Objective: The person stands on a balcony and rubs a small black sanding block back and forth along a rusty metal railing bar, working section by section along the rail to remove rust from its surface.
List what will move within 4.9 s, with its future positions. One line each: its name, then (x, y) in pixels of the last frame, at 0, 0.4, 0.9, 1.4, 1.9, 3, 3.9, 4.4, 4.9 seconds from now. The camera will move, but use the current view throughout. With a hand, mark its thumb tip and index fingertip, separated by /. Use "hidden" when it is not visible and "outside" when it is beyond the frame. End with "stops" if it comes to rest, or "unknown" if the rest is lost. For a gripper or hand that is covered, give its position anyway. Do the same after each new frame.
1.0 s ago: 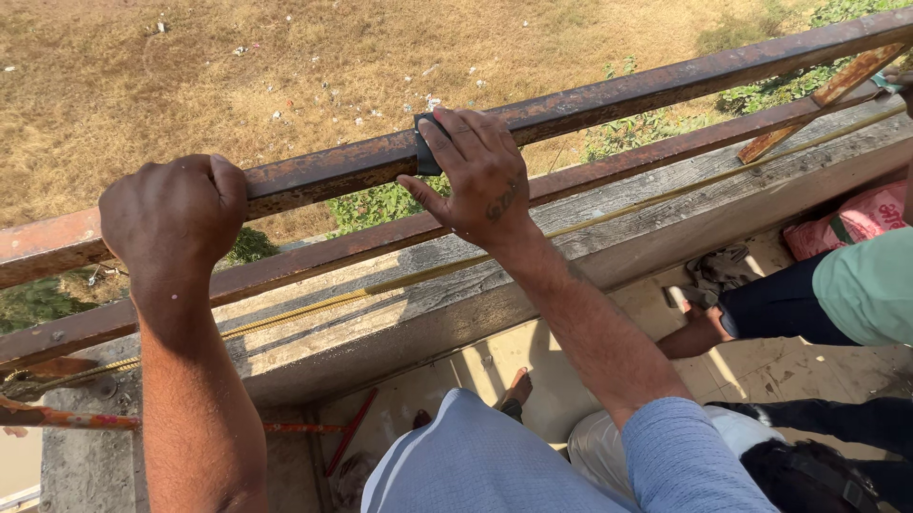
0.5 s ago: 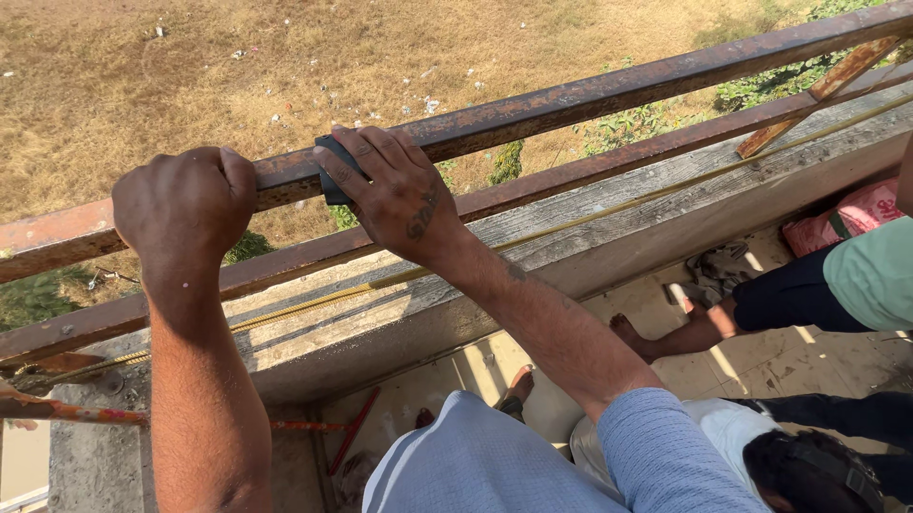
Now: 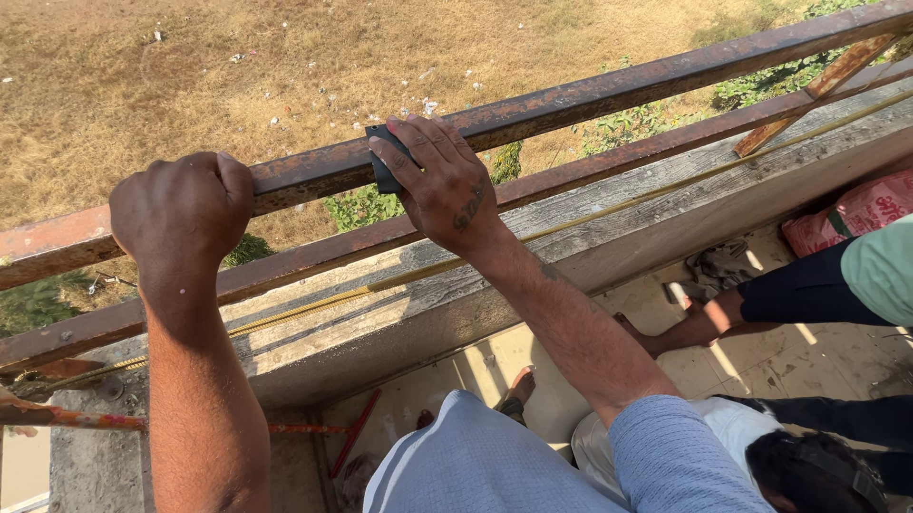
small black sanding block: (387, 158) (461, 137) (465, 134) (378, 157) (395, 157) (510, 201) (452, 221) (447, 222) (402, 237)
right hand: (389, 180)/(377, 138) (460, 155)/(454, 116) (463, 150)/(456, 114) (376, 180)/(368, 136) (397, 174)/(385, 136) (512, 211)/(508, 187) (458, 237)/(450, 207) (453, 240)/(444, 207) (411, 254)/(399, 222)

